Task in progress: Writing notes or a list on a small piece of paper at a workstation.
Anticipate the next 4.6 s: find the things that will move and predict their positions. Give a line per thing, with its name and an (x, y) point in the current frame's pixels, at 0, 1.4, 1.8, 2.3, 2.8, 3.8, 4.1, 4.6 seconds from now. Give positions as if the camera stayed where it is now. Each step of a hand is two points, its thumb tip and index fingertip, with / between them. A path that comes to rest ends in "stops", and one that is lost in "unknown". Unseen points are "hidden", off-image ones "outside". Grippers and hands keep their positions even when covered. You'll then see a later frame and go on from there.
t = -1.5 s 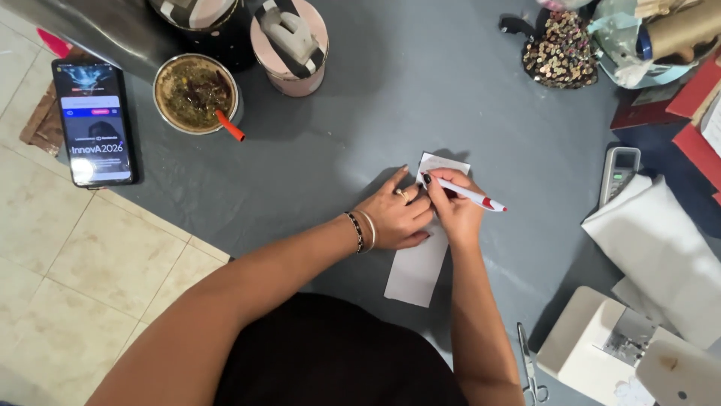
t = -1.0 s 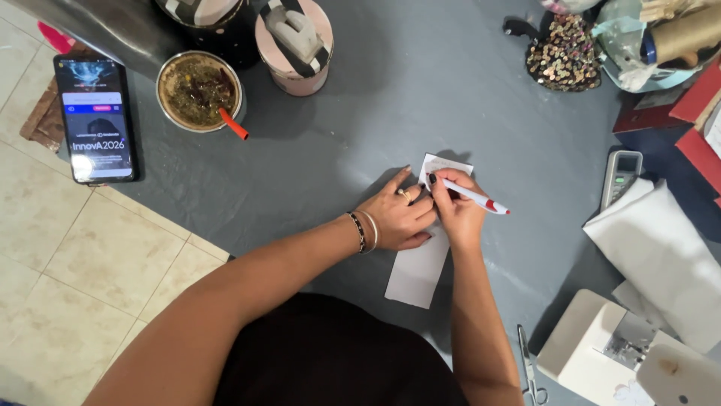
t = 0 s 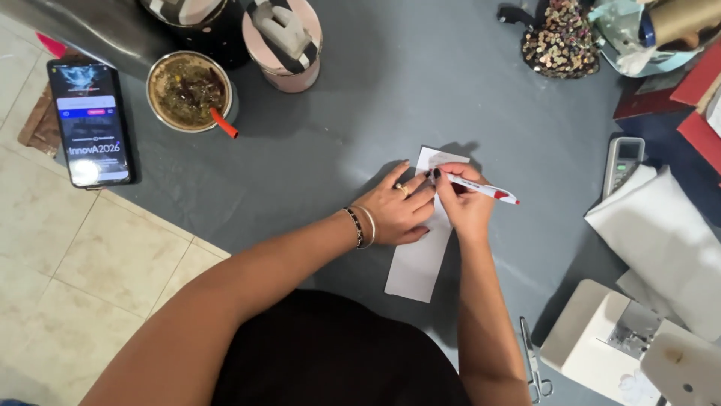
white and red pen: (477, 187) (478, 188) (464, 184) (463, 185) (491, 186) (485, 189) stops
right hand: (437, 173)/(441, 170) (437, 171)/(440, 167) (427, 174)/(430, 171) (426, 174)/(430, 171) (456, 170)/(458, 167) (446, 175)/(449, 171) stops

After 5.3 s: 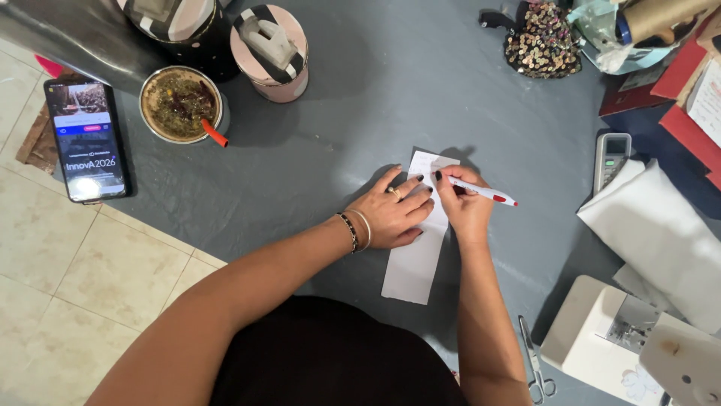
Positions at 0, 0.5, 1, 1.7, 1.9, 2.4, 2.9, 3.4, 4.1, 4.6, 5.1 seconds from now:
white and red pen: (477, 188) (479, 185) (479, 187) (481, 188) (479, 188) (498, 188) (487, 199) (422, 221) (422, 234) (447, 147) (426, 143)
white paper strip: (420, 227) (420, 227) (420, 227) (420, 227) (420, 227) (421, 233) (399, 207) (393, 186) stops
left hand: (420, 226)/(431, 204) (420, 227)/(431, 204) (421, 227)/(430, 205) (421, 227)/(429, 205) (420, 226)/(429, 205) (423, 239)/(430, 211) (393, 230)/(406, 174) (383, 211)/(396, 159) (362, 209)/(378, 175) (359, 209)/(383, 175) (361, 208)/(379, 163)
right hand: (440, 173)/(442, 172) (443, 172)/(445, 172) (446, 173)/(447, 172) (448, 174)/(449, 173) (448, 174)/(450, 174) (465, 171)/(464, 167) (474, 169)/(473, 155) (419, 197)/(412, 166) (415, 217)/(408, 187) (415, 133)/(419, 124) (392, 132)/(395, 127)

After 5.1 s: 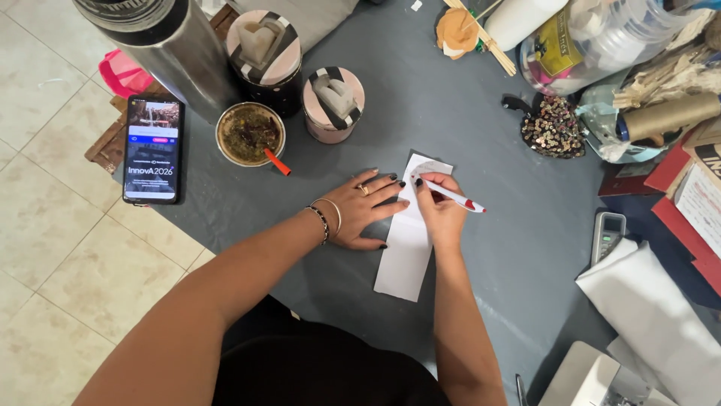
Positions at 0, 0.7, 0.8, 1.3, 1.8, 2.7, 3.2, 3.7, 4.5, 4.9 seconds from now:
white and red pen: (449, 194) (445, 194) (446, 195) (448, 194) (449, 193) (446, 193) (446, 192) (449, 193) (467, 191) (475, 197)
right hand: (421, 181)/(424, 177) (419, 180)/(420, 175) (420, 181)/(421, 175) (422, 178)/(424, 176) (422, 178)/(423, 176) (418, 179)/(419, 178) (419, 179)/(420, 178) (421, 179)/(422, 178) (438, 179)/(438, 178) (446, 179)/(447, 178)

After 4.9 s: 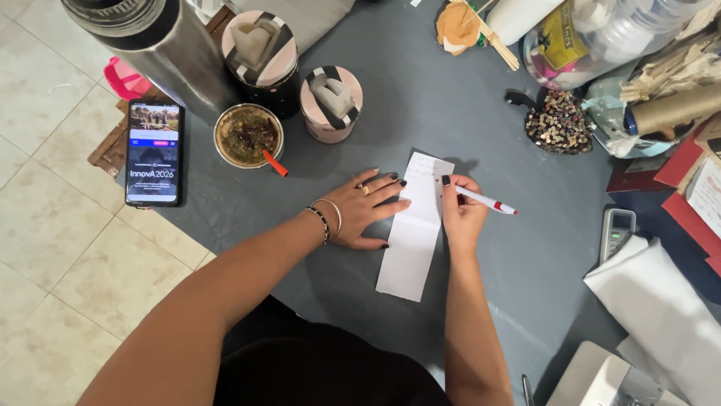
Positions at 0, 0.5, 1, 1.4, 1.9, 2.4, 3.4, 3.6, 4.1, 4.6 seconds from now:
white and red pen: (478, 197) (471, 192) (470, 197) stops
right hand: (448, 179)/(449, 178) (441, 180)/(443, 175) (442, 180)/(441, 180) (438, 179)/(440, 173) (439, 180)/(438, 174) (432, 183)/(435, 180) stops

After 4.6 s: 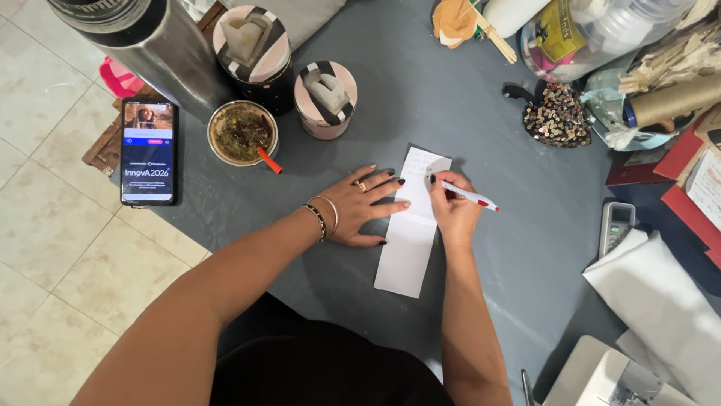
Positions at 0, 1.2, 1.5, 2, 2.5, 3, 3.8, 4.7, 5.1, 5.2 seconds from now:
white and red pen: (464, 193) (499, 201) (420, 264) (433, 266) (438, 271) stops
right hand: (434, 180)/(435, 179) (475, 181)/(476, 179) (413, 240)/(409, 220) (416, 245)/(427, 227) (423, 247)/(432, 234) (422, 246)/(431, 234) (423, 250)/(433, 234) stops

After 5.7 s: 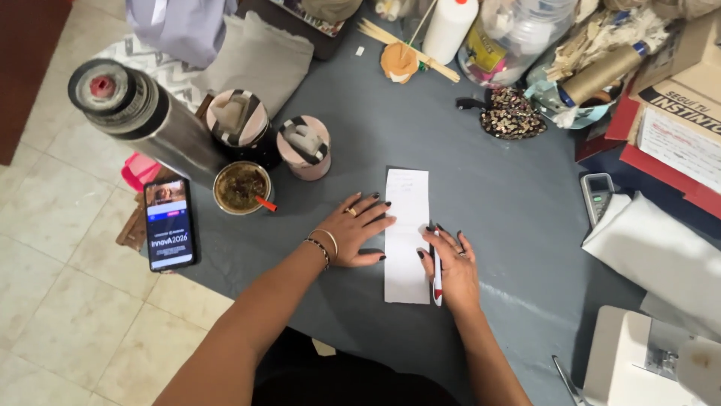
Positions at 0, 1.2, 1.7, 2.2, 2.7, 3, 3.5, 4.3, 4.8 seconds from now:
white and red pen: (436, 268) (437, 269) (436, 270) (438, 208) (425, 196) (424, 197) (437, 190) (433, 199) (432, 199)
right hand: (420, 252)/(423, 237) (421, 253)/(424, 238) (423, 252)/(424, 237) (414, 201)/(413, 195) (397, 194)/(397, 194) (397, 195)/(398, 194) (408, 192)/(410, 190) (404, 196)/(404, 193) (403, 196)/(404, 194)

